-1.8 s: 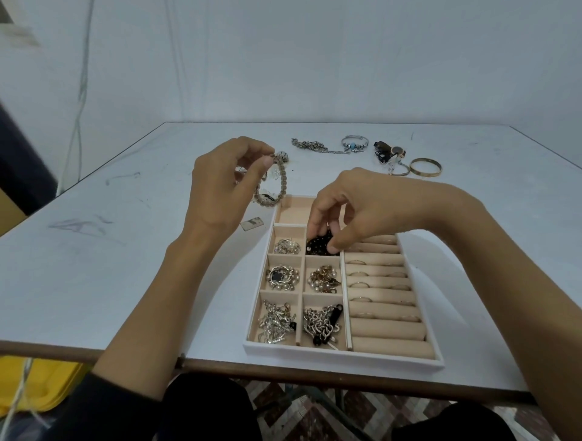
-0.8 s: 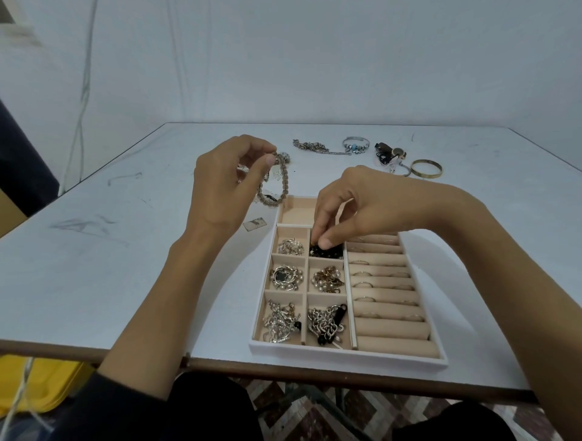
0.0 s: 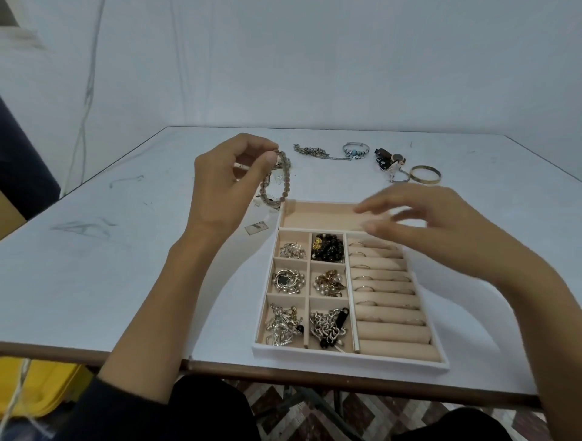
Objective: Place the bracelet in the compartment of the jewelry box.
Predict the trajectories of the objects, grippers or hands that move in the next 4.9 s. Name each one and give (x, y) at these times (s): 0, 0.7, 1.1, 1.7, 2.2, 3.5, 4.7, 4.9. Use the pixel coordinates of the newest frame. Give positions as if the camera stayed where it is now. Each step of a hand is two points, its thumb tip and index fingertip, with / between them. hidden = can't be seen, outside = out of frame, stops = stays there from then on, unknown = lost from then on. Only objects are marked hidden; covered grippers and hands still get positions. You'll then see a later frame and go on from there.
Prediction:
brown bead bracelet: (276, 178) (292, 222) (294, 225) (294, 239) (294, 239) (295, 247) (293, 244) (285, 243)
left hand: (272, 153)/(276, 148) (297, 199)/(309, 195) (289, 209)/(301, 199) (276, 214)/(302, 206) (291, 231)/(315, 219) (310, 238)/(315, 229) (316, 263)/(314, 243) (315, 271)/(309, 253)
right hand: (367, 223)/(355, 212) (430, 295)/(409, 256) (435, 297)/(408, 255) (434, 298)/(404, 265) (433, 299)/(405, 273) (415, 286)/(404, 272) (416, 285)/(402, 274) (417, 291)/(403, 273)

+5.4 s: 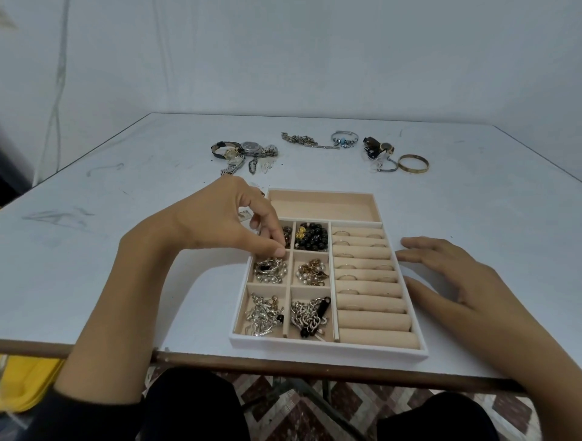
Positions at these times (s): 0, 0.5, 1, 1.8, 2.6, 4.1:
black cord bracelet: (372, 149) (372, 149) (372, 149) (384, 130) (338, 98) (306, 269)
left hand: (290, 254)/(288, 246) (292, 256)/(287, 249) (294, 206)/(288, 214) (253, 179)/(265, 174) (260, 176)/(268, 169) (257, 203)/(261, 182)
right hand: (412, 283)/(385, 262) (388, 187)/(383, 189) (379, 146)/(382, 152) (387, 138)/(393, 147) (349, 105)/(346, 102) (328, 254)/(294, 266)

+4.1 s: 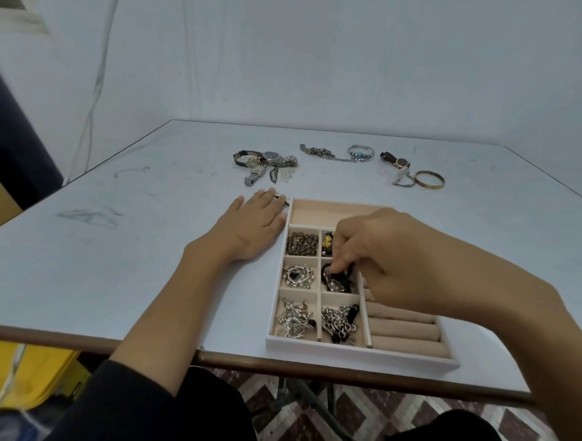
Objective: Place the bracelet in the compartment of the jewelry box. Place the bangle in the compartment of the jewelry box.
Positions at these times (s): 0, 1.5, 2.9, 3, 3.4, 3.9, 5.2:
thin bangle with pink charms: (404, 178) (404, 178) (404, 178) (404, 178) (404, 178) (401, 185) (375, 210)
left hand: (281, 211)/(283, 191) (285, 211)/(297, 200) (350, 181)/(356, 180) (375, 185)/(380, 176) (393, 173)/(397, 157) (407, 179)/(397, 181) (382, 196)/(387, 198)
right hand: (357, 262)/(323, 273) (347, 201)/(338, 187) (430, 187)/(425, 176) (428, 186)/(427, 175) (425, 183)/(421, 176) (424, 183)/(420, 177) (424, 184)/(418, 180)

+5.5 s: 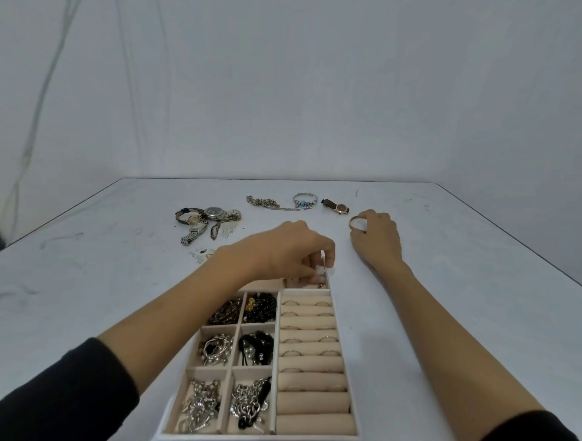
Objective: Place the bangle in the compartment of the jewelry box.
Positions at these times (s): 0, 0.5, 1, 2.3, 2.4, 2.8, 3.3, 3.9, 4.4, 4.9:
gold bangle: (362, 225) (361, 224) (358, 225) (288, 269) (291, 269) (302, 272) (302, 273) (302, 274) (298, 274) (296, 275)
left hand: (315, 274)/(329, 264) (289, 286)/(307, 268) (301, 278)/(300, 267) (218, 248)/(228, 247) (221, 249)/(232, 249) (224, 249)/(237, 251) (223, 250)/(238, 251) (222, 249)/(237, 253) (222, 250)/(238, 254) (224, 249)/(239, 248)
right hand: (358, 230)/(361, 219) (355, 230)/(358, 224) (353, 228)/(361, 220) (297, 281)/(273, 242) (301, 282)/(276, 247) (315, 283)/(281, 252) (312, 285)/(289, 255) (311, 285)/(295, 258) (305, 286)/(289, 258) (304, 263)/(307, 263)

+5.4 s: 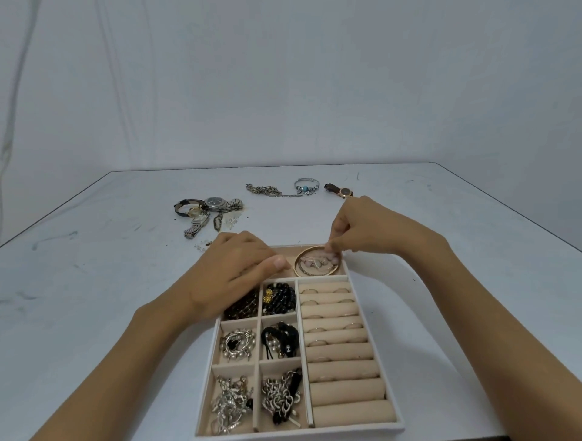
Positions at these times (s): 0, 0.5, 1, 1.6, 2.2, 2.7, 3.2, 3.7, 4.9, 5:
left hand: (279, 254)/(292, 268) (283, 257)/(297, 270) (287, 257)/(302, 264) (260, 231)/(271, 242) (283, 254)/(299, 266) (283, 256)/(301, 267) (283, 257)/(300, 268) (254, 226)/(269, 233) (230, 246)/(236, 228) (230, 246)/(237, 228)
right hand: (326, 246)/(333, 252) (332, 250)/(324, 249) (334, 248)/(323, 245) (296, 233)/(297, 237) (314, 240)/(298, 226) (304, 249)/(298, 238) (317, 250)/(303, 245) (316, 240)/(311, 240) (303, 219)/(312, 216) (303, 219)/(309, 220)

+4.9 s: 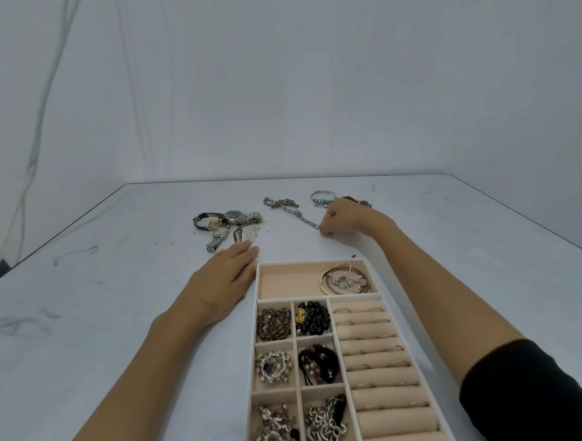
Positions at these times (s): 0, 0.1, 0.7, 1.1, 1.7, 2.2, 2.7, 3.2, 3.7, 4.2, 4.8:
silver link chain: (292, 210) (293, 211) (307, 230) (309, 217) (295, 206) (288, 220) (285, 222) (276, 208) (284, 210) (290, 223) (293, 227)
left hand: (254, 261)/(258, 242) (254, 261)/(259, 242) (279, 181)/(321, 210) (292, 183)/(336, 224) (280, 181)/(336, 222) (255, 184)/(314, 204) (274, 192)/(294, 191) (245, 176)/(266, 167) (236, 182)/(255, 176) (272, 182)/(301, 201) (289, 193)/(312, 205)
right hand: (324, 233)/(334, 229) (325, 232)/(331, 234) (307, 193)/(302, 189) (307, 164)/(303, 162) (290, 142)/(290, 137) (278, 179)/(278, 167) (309, 238)/(306, 232) (304, 232)/(304, 242) (322, 209)/(318, 223) (289, 210)/(290, 214) (297, 201)/(287, 191)

